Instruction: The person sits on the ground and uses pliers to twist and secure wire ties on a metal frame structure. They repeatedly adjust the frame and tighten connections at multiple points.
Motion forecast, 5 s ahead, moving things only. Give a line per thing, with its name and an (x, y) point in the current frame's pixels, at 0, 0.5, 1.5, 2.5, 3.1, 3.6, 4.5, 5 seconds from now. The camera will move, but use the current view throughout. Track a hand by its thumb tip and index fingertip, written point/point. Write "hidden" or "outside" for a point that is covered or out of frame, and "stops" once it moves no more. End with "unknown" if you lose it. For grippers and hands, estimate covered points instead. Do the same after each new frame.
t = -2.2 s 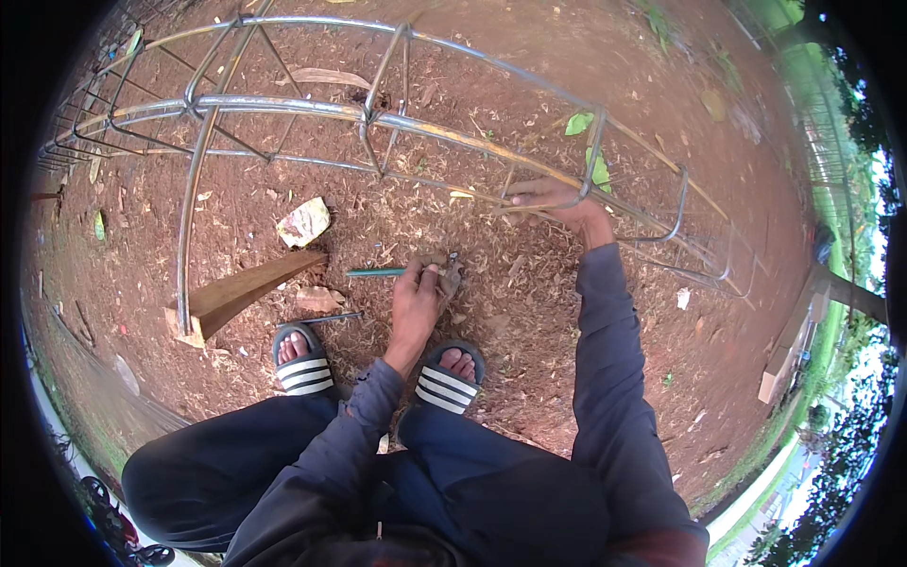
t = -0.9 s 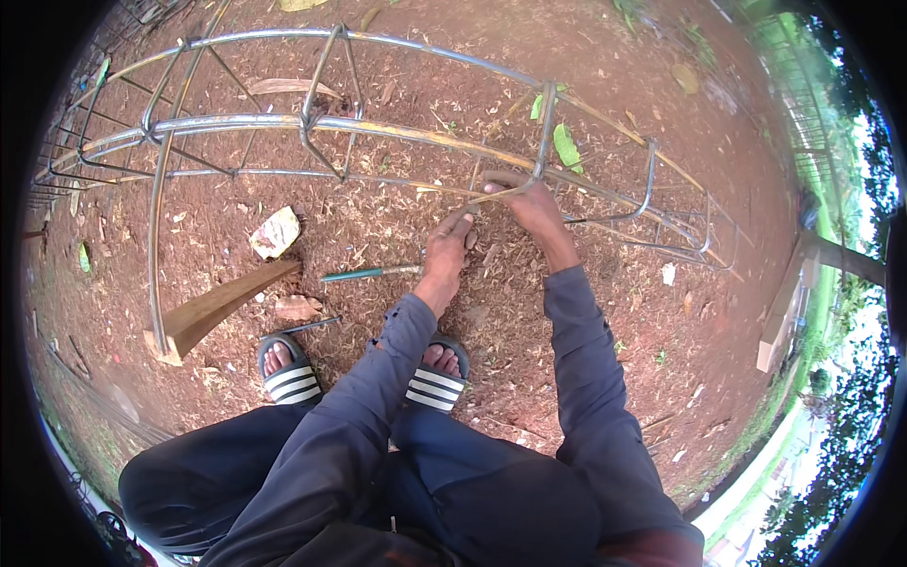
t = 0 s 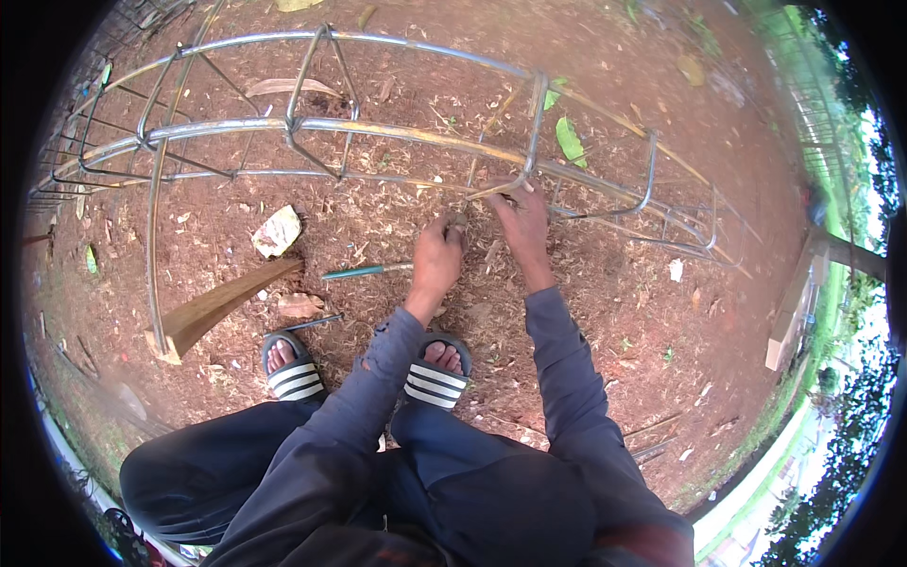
green-handled pliers: (404, 266) (404, 266) (404, 266) (404, 266) (404, 266) (406, 274) (474, 247) (474, 253)
left hand: (460, 227)/(463, 217) (450, 188)/(464, 174) (467, 190)/(469, 189) (449, 191)/(460, 191) (442, 187)/(451, 172) (373, 278)/(378, 259) (446, 257)/(445, 246) (462, 262)/(463, 251)
right hand: (489, 196)/(491, 190) (473, 205)/(487, 200) (476, 209)/(488, 201) (472, 216)/(481, 205) (475, 204)/(465, 197) (411, 282)/(432, 256) (475, 287)/(485, 271) (474, 288)/(487, 269)

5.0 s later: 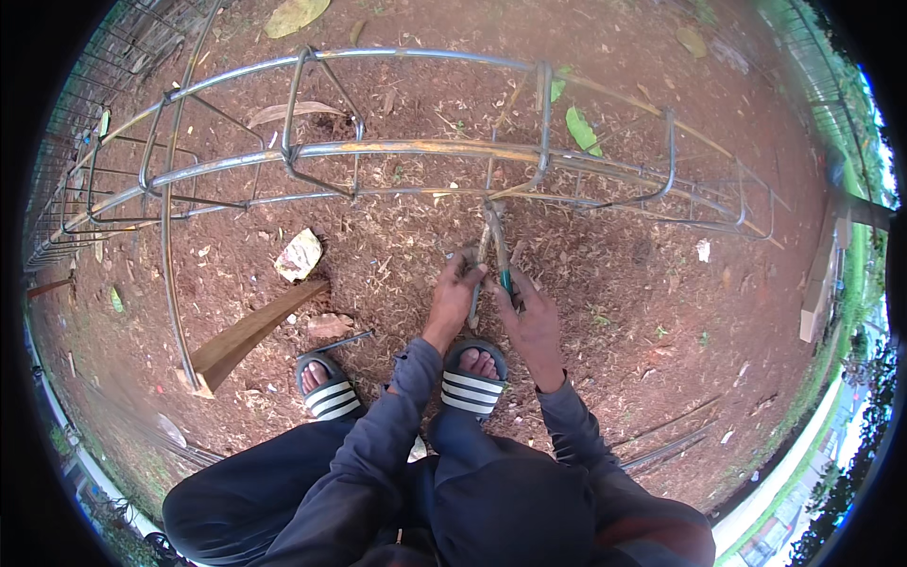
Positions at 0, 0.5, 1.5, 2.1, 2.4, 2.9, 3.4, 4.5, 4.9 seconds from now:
green-handled pliers: (493, 257) (493, 256) (487, 258) (482, 262) (478, 267) (486, 266) (477, 267) (460, 265) (454, 257)
left hand: (483, 266)/(483, 255) (486, 268)/(486, 254) (483, 265)/(485, 252) (476, 270)/(479, 256) (469, 270)/(473, 257) (501, 333)/(475, 283) (473, 306)/(488, 309) (462, 323)/(447, 315) (442, 309)/(414, 303)
right hand: (498, 291)/(509, 270) (493, 289)/(501, 269) (486, 288)/(497, 266) (485, 265)/(513, 244) (471, 240)/(495, 223) (480, 243)/(492, 241) (485, 236)/(477, 249) (473, 223)/(457, 243) (445, 232)/(432, 237)

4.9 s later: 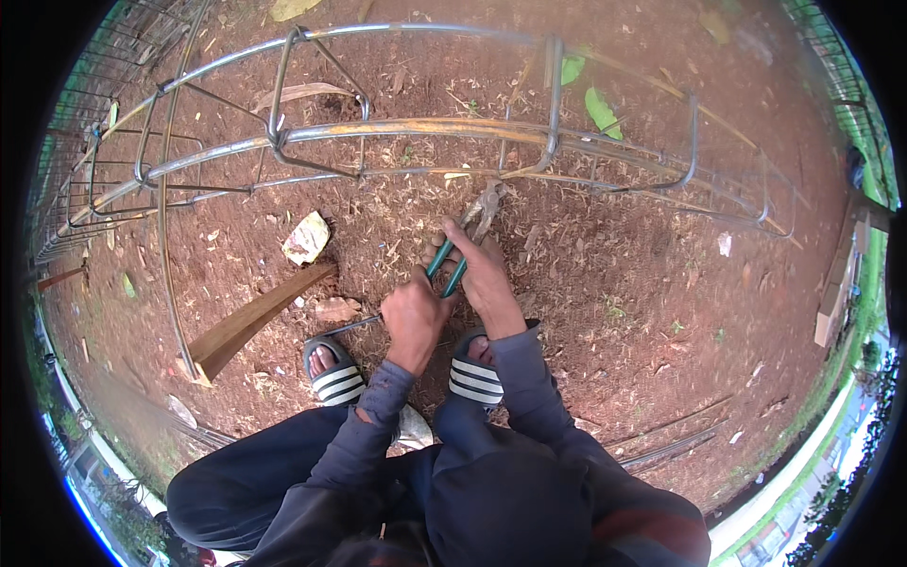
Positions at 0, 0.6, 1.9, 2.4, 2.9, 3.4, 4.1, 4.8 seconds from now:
green-handled pliers: (465, 242) (489, 252) (472, 244) (463, 243) (472, 245) (485, 249) (503, 306) (488, 281)
left hand: (453, 295)/(424, 289) (479, 306)/(492, 310) (446, 310)/(489, 303) (460, 292)/(456, 290) (465, 318)/(449, 300) (476, 311)/(469, 292) (442, 393)/(481, 370) (454, 321)/(459, 296)
right hand: (456, 217)/(443, 222) (502, 235)/(496, 256) (470, 220)/(450, 200) (450, 235)/(461, 224) (482, 210)/(466, 225) (514, 234)/(463, 221) (529, 275)/(507, 251) (608, 252)/(582, 242)

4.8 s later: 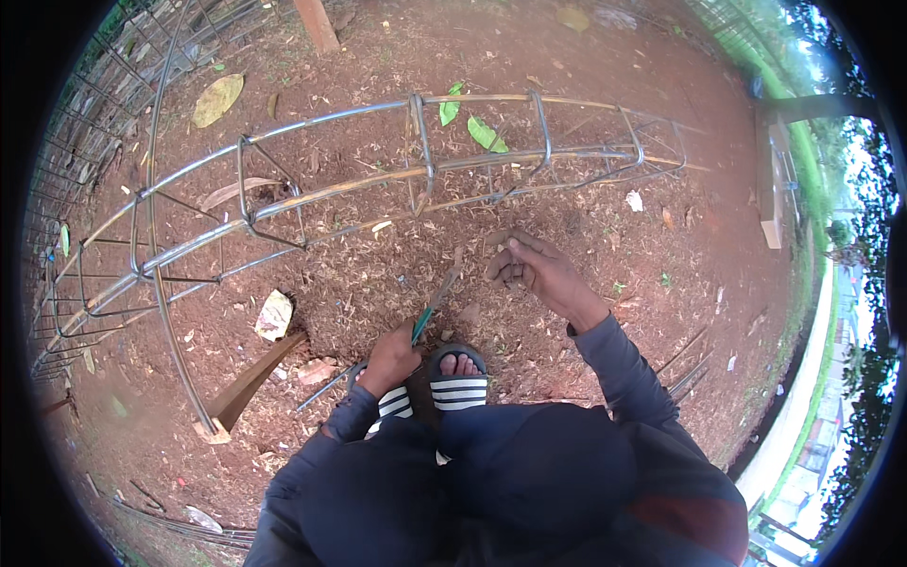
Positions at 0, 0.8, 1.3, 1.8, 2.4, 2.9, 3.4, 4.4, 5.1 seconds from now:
green-handled pliers: (432, 306) (403, 299) stops
left hand: (414, 348)/(412, 327) (497, 268)/(488, 261) (522, 287)/(514, 281) (498, 266)/(505, 273) (451, 266)/(458, 267) (450, 254)/(447, 251) (468, 191)/(463, 188) (477, 208)/(471, 204) (477, 221)/(471, 211)
right hand: (513, 240)/(491, 241) (512, 234)/(492, 232) (522, 252)/(503, 249) (523, 244)/(521, 218) (472, 215)/(480, 142) (473, 217)/(483, 138) (505, 218)/(505, 199) (482, 214)/(484, 203) (479, 212)/(474, 211)

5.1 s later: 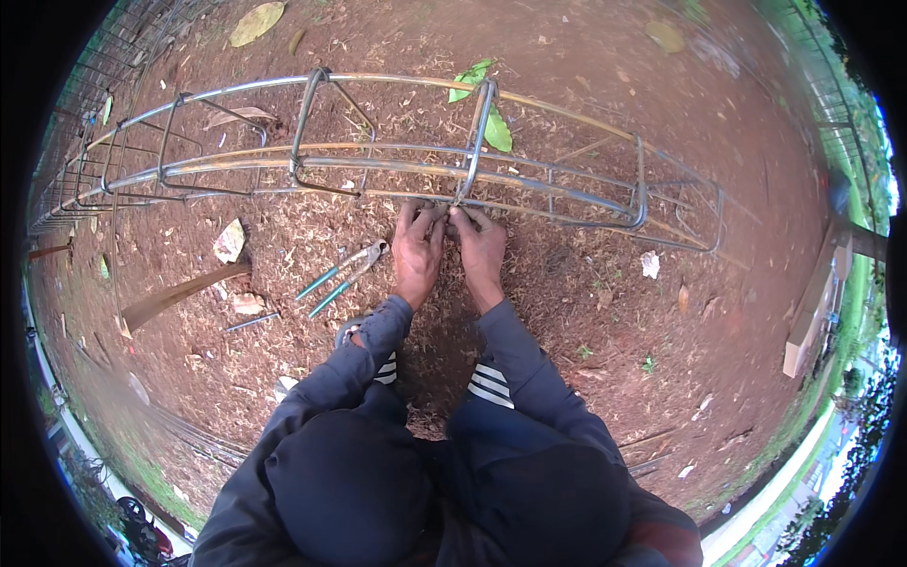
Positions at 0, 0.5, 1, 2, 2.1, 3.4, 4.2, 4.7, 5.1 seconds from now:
green-handled pliers: (347, 272) (347, 272) (347, 272) (347, 272) (347, 272) (419, 279) (432, 265) (439, 264) (442, 262)
left hand: (442, 222)/(440, 208) (446, 232)/(446, 207) (437, 223)/(444, 208) (437, 217)/(439, 210) (447, 222)/(454, 225) (393, 308)/(415, 298) (403, 293)/(433, 281) (408, 298)/(442, 284) (417, 295)/(448, 277)
right hand: (453, 211)/(453, 208) (460, 219)/(452, 207) (447, 220)/(439, 206) (468, 220)/(461, 213) (459, 222)/(459, 210) (421, 277)/(419, 271) (440, 263)/(435, 255) (448, 265)/(440, 257) (452, 262)/(445, 253)

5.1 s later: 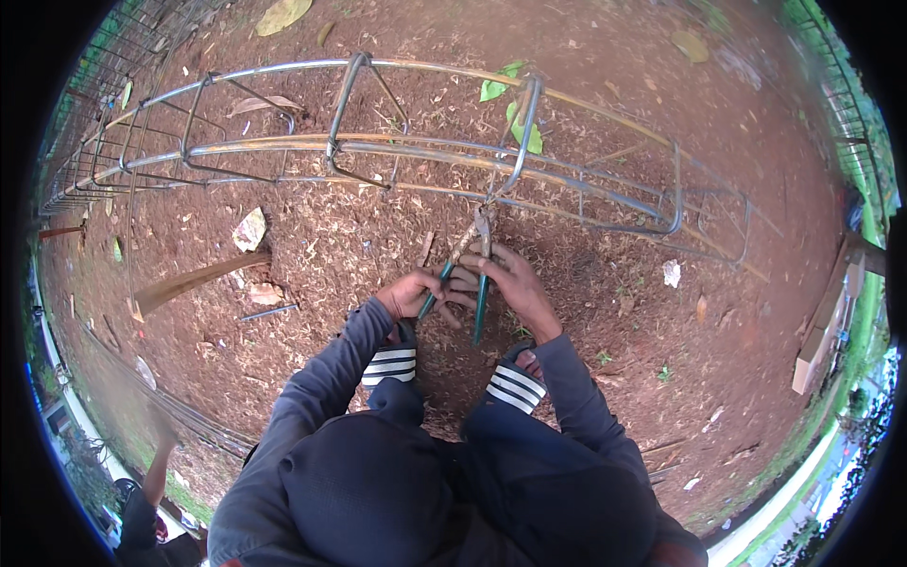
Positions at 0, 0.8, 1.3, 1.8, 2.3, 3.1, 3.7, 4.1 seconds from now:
left hand: (442, 292)/(474, 275) (446, 293)/(469, 277) (443, 291)/(461, 279) (456, 296)/(440, 272) (470, 299)/(459, 302) (460, 300)/(456, 294) (454, 296)/(455, 302) (443, 307)/(449, 308)
right hand: (481, 260)/(473, 251) (478, 259)/(469, 254) (448, 238)/(446, 247) (451, 229)/(448, 251) (462, 227)/(447, 231) (451, 225)/(457, 240) (450, 216)/(453, 237) (449, 226)/(442, 240)

